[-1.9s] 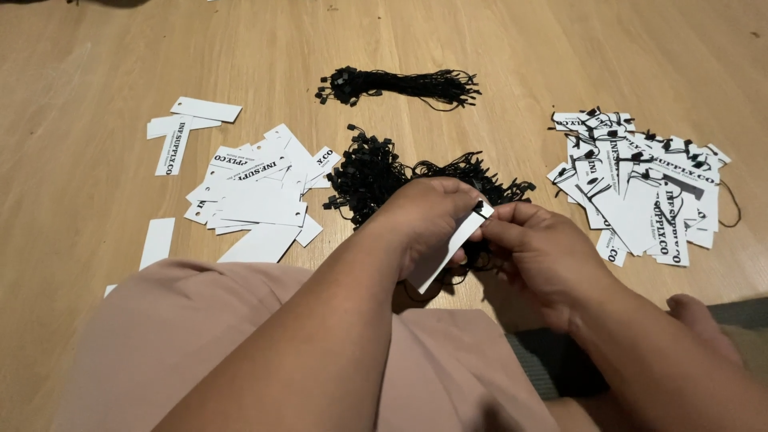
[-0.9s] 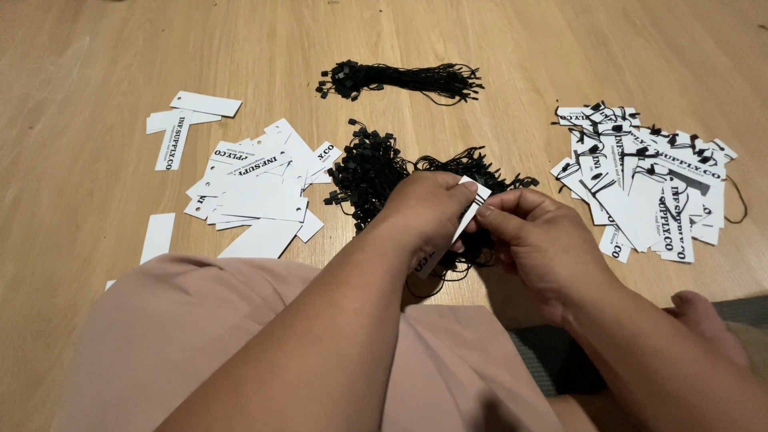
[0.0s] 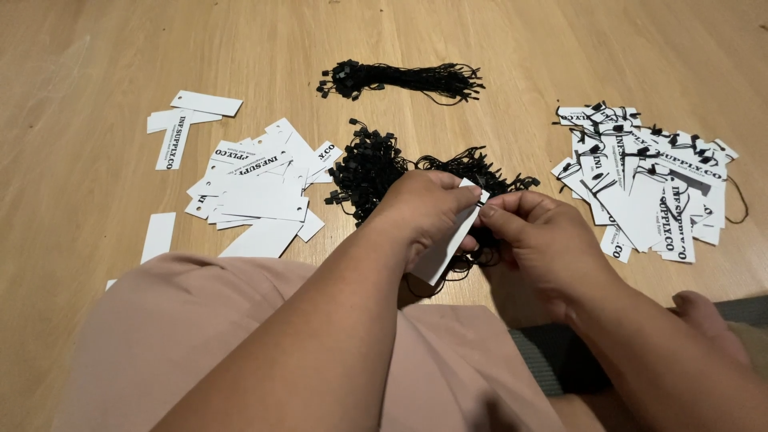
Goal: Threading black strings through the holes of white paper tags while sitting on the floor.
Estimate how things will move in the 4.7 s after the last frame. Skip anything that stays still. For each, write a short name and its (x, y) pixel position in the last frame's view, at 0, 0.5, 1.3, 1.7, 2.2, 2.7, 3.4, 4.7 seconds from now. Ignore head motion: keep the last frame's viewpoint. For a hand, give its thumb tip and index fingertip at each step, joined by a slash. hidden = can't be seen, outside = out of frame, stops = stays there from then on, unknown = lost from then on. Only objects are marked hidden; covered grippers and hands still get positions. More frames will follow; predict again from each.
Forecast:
white paper tag: (449, 235) (459, 235) (615, 220) (614, 229) stops
black string with plastic fastener: (481, 203) (490, 196) (611, 181) (604, 189) stops
black string with plastic fastener: hidden hidden hidden (477, 196) (435, 164) (483, 179) (498, 189) (461, 217)
left hand: (474, 196)/(468, 198) (483, 200)/(470, 196) (407, 208)/(411, 216) (460, 198)/(461, 205) (439, 176)/(436, 160) (479, 187)/(466, 158) (439, 201)/(455, 204) (345, 174)/(324, 163)
right hand: (483, 212)/(486, 213) (485, 209)/(489, 210) (636, 194)/(637, 193) (518, 204)/(511, 173) (513, 212)/(502, 194) (467, 230)/(482, 165) (563, 161)/(549, 154) (474, 227)/(462, 223)

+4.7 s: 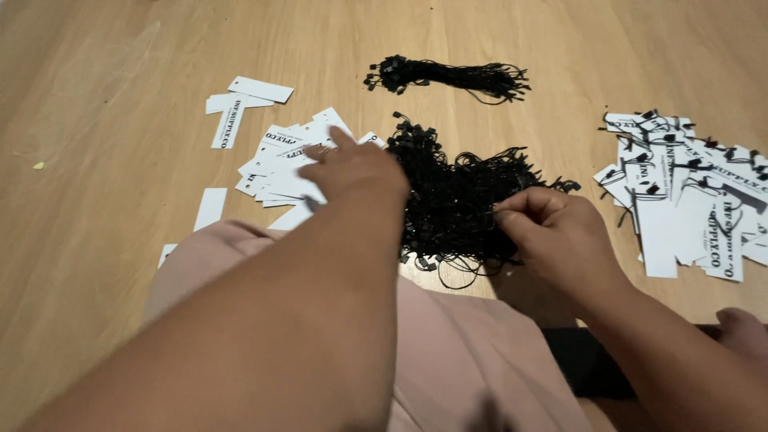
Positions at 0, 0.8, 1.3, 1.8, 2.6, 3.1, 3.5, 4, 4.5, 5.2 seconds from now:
white paper tag: hidden (442, 156) (506, 199) (492, 244) (503, 269) (465, 234) (468, 224) (480, 223) (493, 223) (494, 236)
black string with plastic fastener: (494, 211) (512, 191) (517, 191) (516, 196) (539, 192) (501, 210) (496, 205) (516, 203) (514, 205) (526, 195)
left hand: (382, 163)/(361, 151) (434, 161)/(427, 164) (486, 212)/(513, 206) (499, 197)/(502, 205) (553, 197)/(530, 189) (478, 215)/(486, 209) (480, 196)/(482, 188) (520, 191)/(507, 211) (504, 188)/(496, 199) (536, 173)/(522, 197)
right hand: (508, 222)/(495, 217) (516, 205)/(508, 202) (528, 200)/(526, 214) (529, 208)/(529, 218) (534, 200)/(517, 203) (533, 211)/(531, 232) (496, 243)/(488, 225) (517, 214)/(503, 215) (508, 215)/(513, 222) (524, 202)/(528, 206)

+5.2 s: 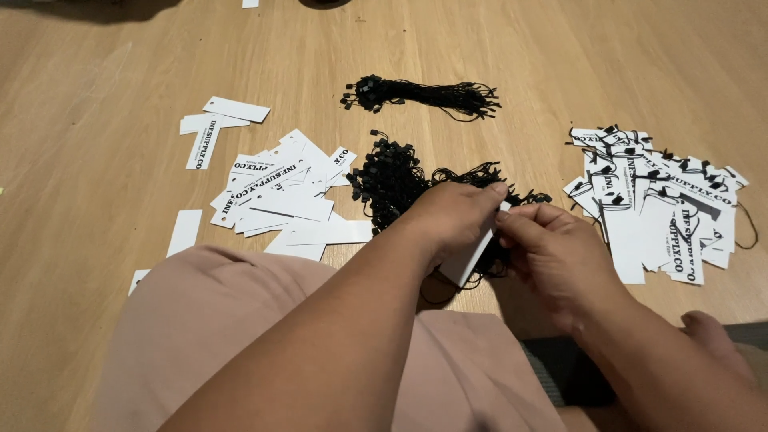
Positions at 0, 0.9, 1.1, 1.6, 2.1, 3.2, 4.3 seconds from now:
white paper tag: (473, 248) (460, 264) (459, 267) (462, 258) (472, 239) (472, 237) (491, 202)
black string with plastic fastener: (502, 209) hidden hidden (491, 219) (502, 206) (497, 199) (501, 191)
left hand: (510, 188)/(499, 211) (482, 213)/(494, 209) (480, 217)/(494, 216) (474, 209)/(486, 205) (484, 198)/(481, 187) (482, 202)/(479, 198) (499, 184)/(506, 195)
right hand: (500, 216)/(503, 219) (485, 234)/(483, 238) (489, 240)/(488, 241) (495, 238)/(492, 237) (501, 214)/(502, 216) (501, 211)/(501, 214) (502, 198)/(502, 202)

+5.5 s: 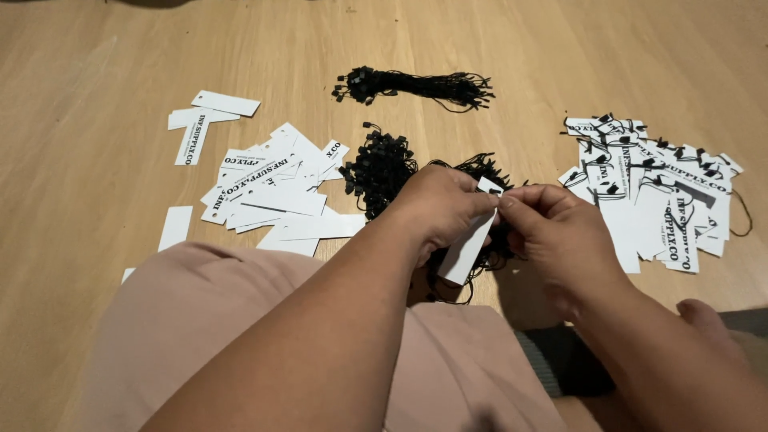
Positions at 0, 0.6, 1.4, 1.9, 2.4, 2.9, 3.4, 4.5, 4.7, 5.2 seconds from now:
white paper tag: (470, 235) (461, 231) (470, 227) (641, 218) (670, 227) stops
black string with plastic fastener: (496, 194) (488, 193) (491, 184) (645, 174) (655, 183) stops
black string with plastic fastener: hidden hidden hidden hidden hidden (476, 180) (494, 181) (492, 190) (520, 181) (495, 214)
left hand: (486, 199)/(473, 193) (482, 203)/(479, 202) (491, 196)/(478, 196) (440, 201)/(429, 210) (414, 215)/(416, 222) (466, 162)/(470, 164) (487, 185)/(469, 194) (498, 220)/(502, 203) (478, 192)/(482, 204) (484, 217)/(473, 228)
right hand: (500, 205)/(501, 201) (493, 205)/(495, 200) (495, 202)/(495, 196) (661, 181)/(664, 178) (556, 188)/(558, 165) (478, 204)/(472, 196) (491, 203)/(477, 196) (506, 193)/(493, 194) (556, 182)/(550, 185) (500, 232)/(491, 158)

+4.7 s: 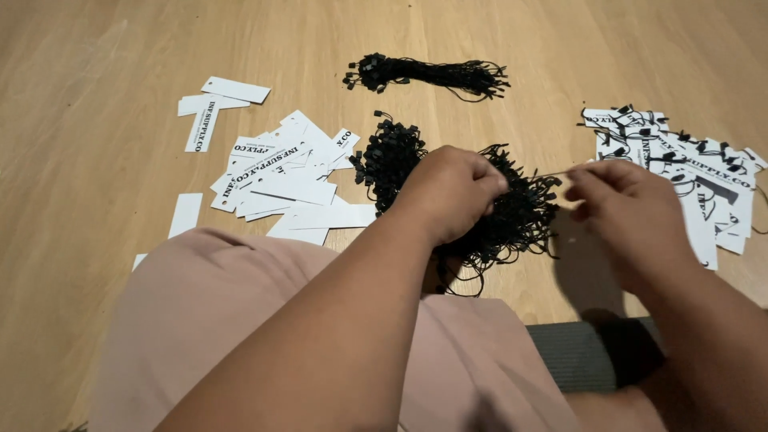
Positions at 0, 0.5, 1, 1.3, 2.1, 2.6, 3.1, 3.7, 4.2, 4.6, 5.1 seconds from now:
white paper tag: (294, 190) (294, 190) (294, 190) (294, 190) (373, 209) (426, 223) (485, 202) (458, 155) (517, 159) (517, 181) (514, 180)
black string with plastic fastener: (540, 176) (513, 211) (479, 203) (486, 195) (493, 202) (494, 199) (495, 198) (497, 198) (505, 203) (497, 201) (495, 196)
left hand: (496, 188)/(500, 200) (501, 213)/(490, 225) (464, 204)/(443, 207) (368, 173)/(355, 163) (357, 189)/(365, 197) (426, 183)/(420, 192) (441, 159)/(448, 162) (467, 168)/(458, 175) (493, 195)/(500, 190) (496, 190)/(485, 179) (492, 196)/(485, 168)
right hand: (578, 179)/(570, 181) (518, 229)/(511, 153) (488, 216)/(484, 203) (494, 208)/(490, 197) (500, 209)/(493, 201) (502, 205)/(495, 200) (500, 203)/(496, 201) (512, 203)/(508, 204) (521, 208)/(515, 211) (509, 209)/(503, 211) (491, 211)/(497, 189)

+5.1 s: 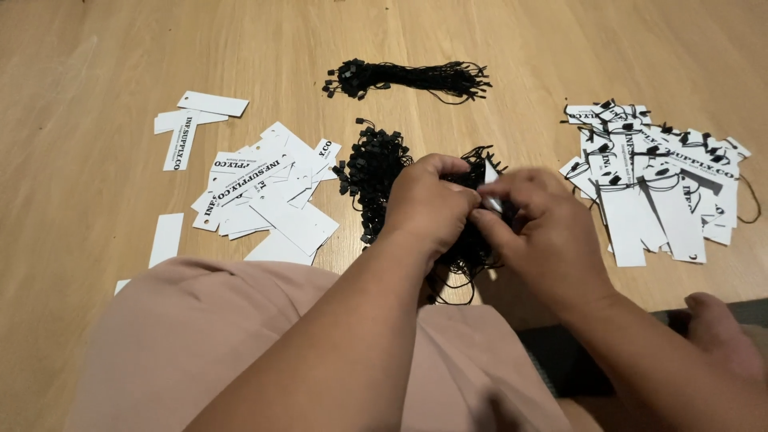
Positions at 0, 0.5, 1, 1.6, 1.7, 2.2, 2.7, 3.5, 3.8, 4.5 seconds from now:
white paper tag: (491, 188) (481, 179) (472, 170) (484, 169) (484, 171) (482, 179) (481, 192) (468, 195) stops
black string with plastic fastener: (478, 202) (490, 171) (475, 186) (481, 175) (483, 173) (495, 161) (497, 163) (491, 163) stops
left hand: (474, 202)/(467, 173) (484, 190)/(492, 169) (457, 165)/(461, 168) (485, 157)/(489, 164) (496, 147)/(493, 162) (485, 150)/(490, 164) (491, 155)/(492, 169) (467, 146)/(474, 164) (478, 144)/(483, 159) (478, 148)/(479, 157)
right hand: (474, 218)/(478, 195) (493, 176)/(495, 172) (485, 217)/(478, 224) (487, 188)/(477, 186) (487, 178)/(476, 180) (505, 179)/(495, 177) (510, 172)/(502, 180) (514, 175)/(509, 177) (507, 183)/(501, 180) (505, 166)/(497, 168)

